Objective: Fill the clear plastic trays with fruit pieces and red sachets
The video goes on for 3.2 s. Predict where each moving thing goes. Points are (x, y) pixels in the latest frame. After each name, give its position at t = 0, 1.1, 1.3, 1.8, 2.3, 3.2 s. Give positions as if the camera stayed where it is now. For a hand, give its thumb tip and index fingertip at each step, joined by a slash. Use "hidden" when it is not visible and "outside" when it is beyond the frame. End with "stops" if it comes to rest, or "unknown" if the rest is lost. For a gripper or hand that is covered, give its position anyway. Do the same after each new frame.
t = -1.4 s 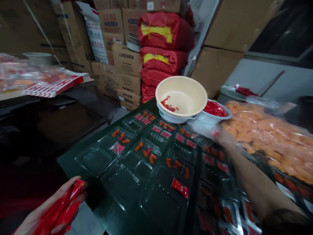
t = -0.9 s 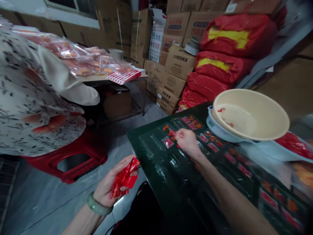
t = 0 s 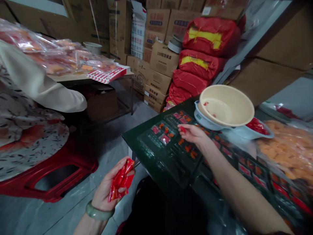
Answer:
bunch of red sachets: (122, 180) (162, 179) (161, 178) (155, 175) (164, 191) (188, 225)
long red sachet: (183, 129) (189, 160) stops
left hand: (123, 163)/(127, 159) (165, 163)/(163, 160) (162, 161)/(161, 158) (155, 161)/(156, 159) (168, 171)/(167, 167) (191, 200)/(198, 202)
right hand: (181, 126)/(179, 128) (174, 179)/(176, 181) (171, 177)/(174, 176) (185, 151)/(186, 150) (173, 168)/(174, 173) (217, 170)/(214, 171)

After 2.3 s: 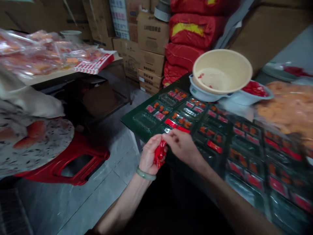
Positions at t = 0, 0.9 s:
bunch of red sachets: (159, 153) (181, 174)
left hand: (161, 138)/(161, 136) (183, 158)/(189, 158)
right hand: (164, 135)/(167, 140) (209, 134)/(207, 135)

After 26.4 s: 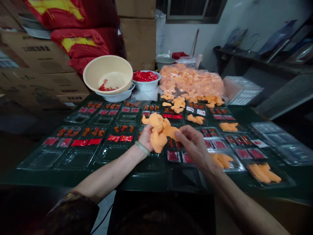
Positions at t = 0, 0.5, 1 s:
handful of orange fruit pieces: (158, 131) (148, 130) (156, 140)
small clump of orange fruit pieces: (172, 132) (188, 142) (178, 132)
left hand: (158, 120)/(163, 119) (147, 121)/(153, 120) (159, 131)/(167, 130)
right hand: (176, 130)/(180, 135) (195, 143)/(199, 146) (186, 127)/(188, 131)

